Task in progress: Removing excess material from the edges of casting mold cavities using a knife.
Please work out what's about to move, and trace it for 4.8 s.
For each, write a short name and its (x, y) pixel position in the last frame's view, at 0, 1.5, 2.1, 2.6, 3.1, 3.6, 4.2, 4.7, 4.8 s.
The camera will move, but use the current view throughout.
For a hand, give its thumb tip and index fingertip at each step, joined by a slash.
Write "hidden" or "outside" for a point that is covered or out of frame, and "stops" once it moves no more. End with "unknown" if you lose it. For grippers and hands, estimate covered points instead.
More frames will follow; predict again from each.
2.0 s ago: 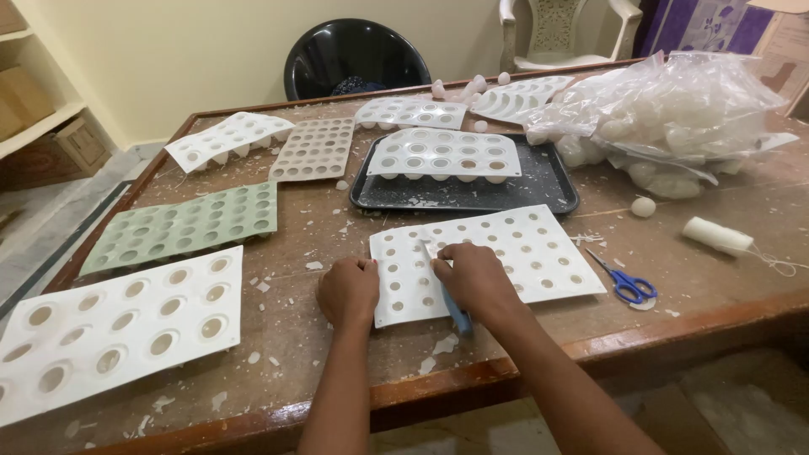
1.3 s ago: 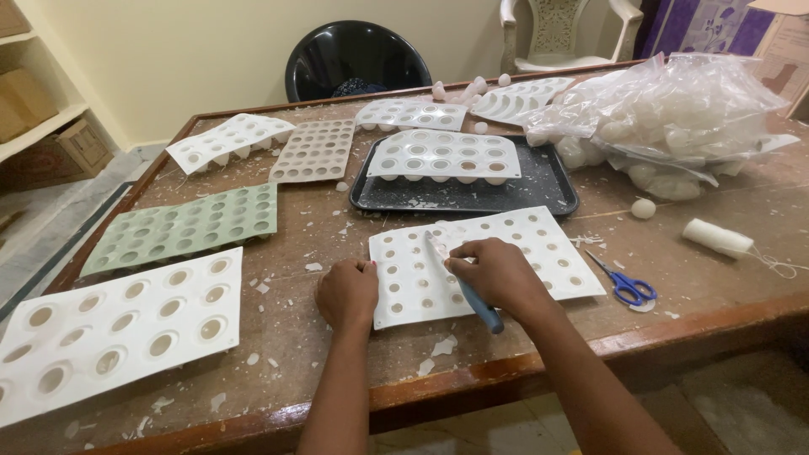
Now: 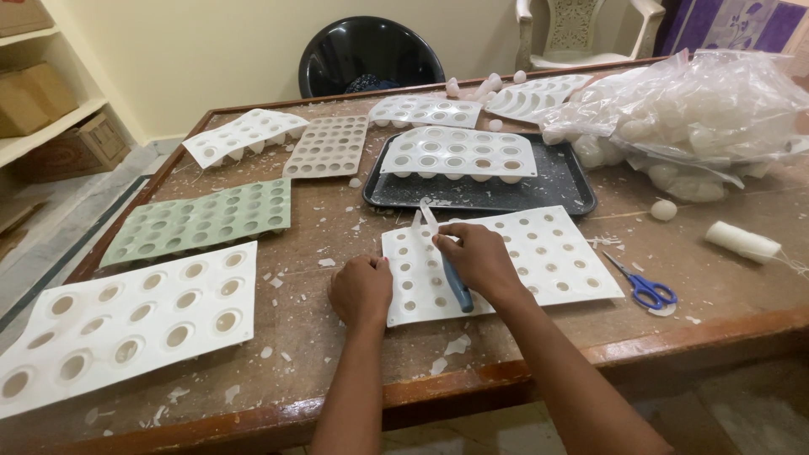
blue-handled knife: (446, 258) (523, 280) (564, 388) (523, 376) (506, 347) (510, 331) (541, 362) (540, 376) (542, 379)
left hand: (382, 261)/(378, 264) (372, 255)/(370, 260) (372, 255)/(371, 261) (378, 259)/(375, 258) (379, 263)/(378, 261) (379, 262)/(378, 260) (495, 296)/(486, 273) (471, 279)/(465, 273) (474, 285)/(467, 273)
right hand: (436, 239)/(441, 232) (505, 260)/(510, 253) (533, 372)/(542, 355) (501, 356)/(514, 343) (495, 332)/(502, 318) (499, 320)/(507, 297) (518, 352)/(536, 328) (509, 359)/(532, 343) (506, 363)/(530, 337)

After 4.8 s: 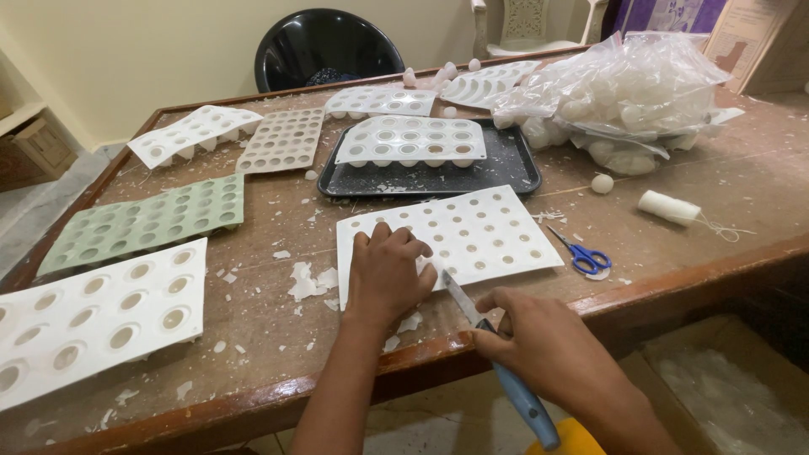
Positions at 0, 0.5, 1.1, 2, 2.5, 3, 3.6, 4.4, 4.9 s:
blue-handled knife: (493, 348) (480, 339) (474, 329) (474, 332) (466, 316) (468, 306) (478, 316) (462, 291) (454, 277)
left hand: (431, 266)/(424, 256) (415, 240)/(409, 243) (377, 311)/(350, 292) (376, 316)/(348, 304) (378, 317)/(348, 301) (384, 314)/(346, 298) (416, 246)/(410, 253) (349, 241)/(345, 254) (349, 246)/(347, 258)
right hand: (458, 336)/(482, 310) (457, 327)/(474, 312) (460, 310)/(468, 303) (460, 309)/(465, 311) (451, 301)/(456, 304) (451, 291)/(460, 291) (462, 298)/(466, 294) (450, 275)/(456, 276) (442, 256)/(449, 258)

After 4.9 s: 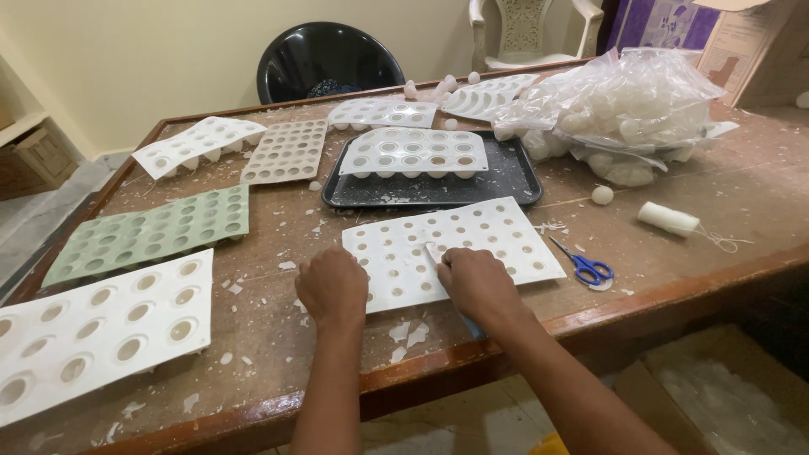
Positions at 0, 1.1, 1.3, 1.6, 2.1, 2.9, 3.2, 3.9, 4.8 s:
blue-handled knife: (453, 289) (443, 262) (440, 253) (446, 252) (448, 245) (466, 246) (515, 281) (573, 368) (518, 336)
left hand: (346, 258)/(344, 270) (403, 213)/(401, 221) (388, 198)/(390, 207) (378, 196)/(378, 204) (414, 228)/(403, 215) (389, 201)/(394, 205) (422, 215)/(418, 216) (478, 307)/(473, 286) (474, 306)/(472, 296)
right hand: (440, 269)/(447, 270) (428, 241)/(434, 239) (429, 237)/(437, 234) (435, 237)/(443, 232) (438, 233)/(446, 227) (455, 233)/(463, 226) (496, 263)/(500, 260) (554, 352)/(557, 335) (507, 312)/(511, 305)

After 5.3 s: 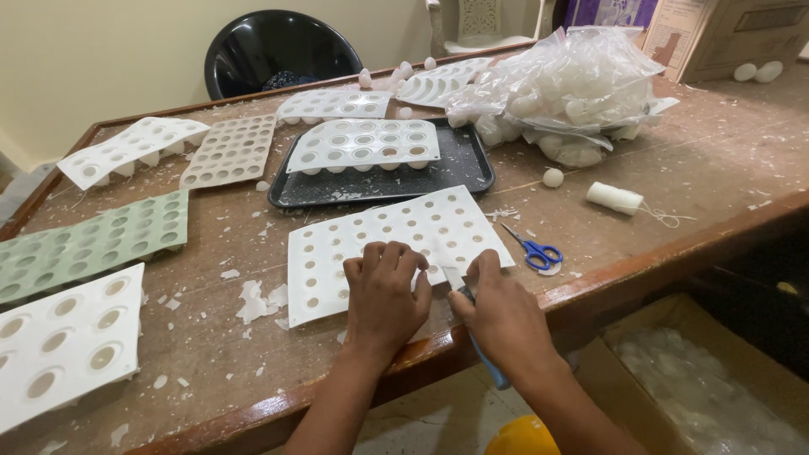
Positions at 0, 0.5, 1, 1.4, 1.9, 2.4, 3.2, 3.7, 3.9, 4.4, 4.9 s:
blue-handled knife: (470, 313) (469, 311) (469, 300) (470, 293) (476, 306) (477, 308) (457, 275) (449, 248) (451, 251) (483, 246) (502, 260)
left hand: (423, 279)/(422, 269) (422, 268)/(418, 262) (449, 269)/(440, 256) (441, 253)/(430, 260) (413, 235)/(407, 237) (409, 269)/(406, 272) (399, 263)/(391, 259) (400, 264)/(395, 260) (405, 261)/(401, 256) (425, 223)/(432, 215) (398, 166)/(404, 179)
right hand: (451, 294)/(478, 274) (450, 300)/(479, 276) (451, 298)/(480, 270) (455, 290)/(482, 268) (459, 302)/(480, 285) (460, 292)/(481, 287) (444, 260)/(462, 256) (435, 234)/(451, 230) (438, 242)/(455, 238) (470, 232)/(487, 228) (487, 243)/(502, 240)

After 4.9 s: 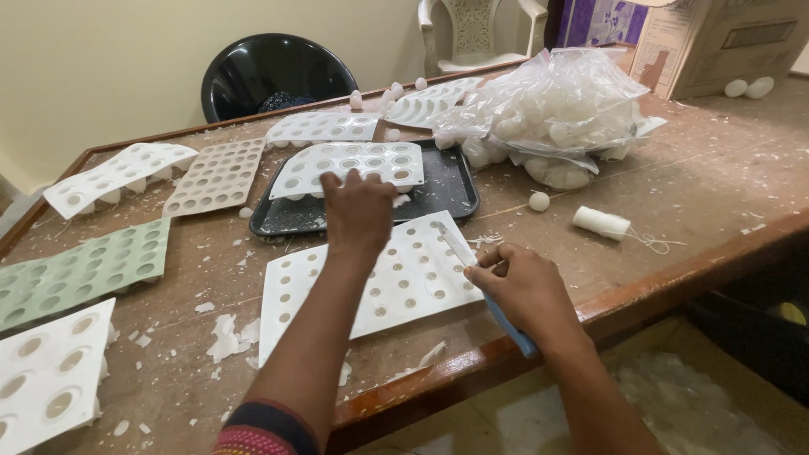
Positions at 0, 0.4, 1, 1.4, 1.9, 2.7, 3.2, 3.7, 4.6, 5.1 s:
blue-handled knife: (485, 289) (527, 346) (539, 376) (527, 363) (525, 368) (495, 334) (477, 311) (480, 276) (513, 277) (551, 353)
left hand: (381, 193)/(387, 206) (222, 250)/(180, 232) (447, 323)/(440, 314) (439, 318)/(432, 316) (425, 312)/(430, 317) (436, 314)/(430, 318) (439, 314)/(432, 316) (439, 312)/(432, 319) (442, 312)/(433, 315) (436, 309)/(437, 305)
right hand: (470, 273)/(486, 268) (504, 333)/(519, 328) (516, 361)/(535, 354) (503, 347)/(525, 343) (504, 352)/(525, 343) (479, 320)/(494, 315) (462, 298)/(478, 289) (467, 281)/(484, 269) (505, 286)/(520, 272) (530, 339)/(543, 330)

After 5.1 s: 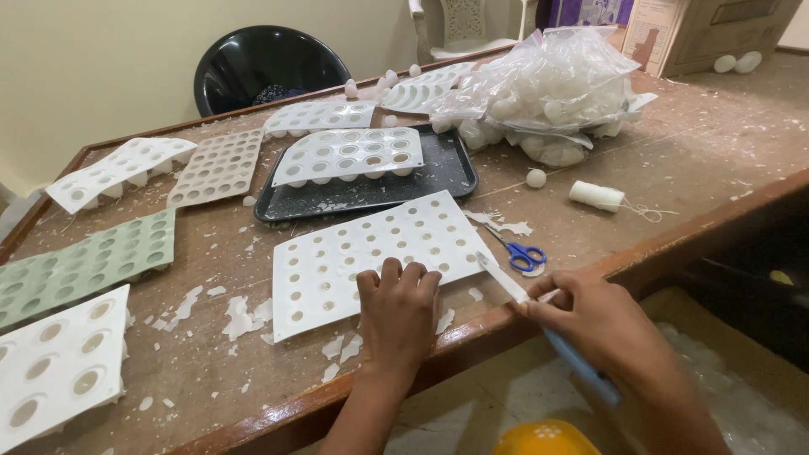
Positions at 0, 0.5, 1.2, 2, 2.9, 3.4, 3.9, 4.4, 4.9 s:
blue-handled knife: (541, 321) (549, 326) (544, 325) (526, 303) (496, 258) (496, 227) (472, 248) (470, 250) (463, 253)
left hand: (430, 284)/(431, 281) (425, 283)/(425, 294) (468, 273)/(467, 284) (470, 276)/(466, 285) (472, 276)/(466, 280) (471, 273)/(463, 283) (471, 275)/(467, 281) (477, 275)/(468, 280) (478, 283)/(465, 285)
right hand: (521, 308)/(534, 301) (528, 311)/(543, 303) (528, 312)/(541, 306) (512, 290)/(520, 279) (484, 245)/(487, 239) (484, 206)/(484, 217) (459, 236)/(466, 234) (456, 237)/(466, 232) (450, 238)/(459, 233)

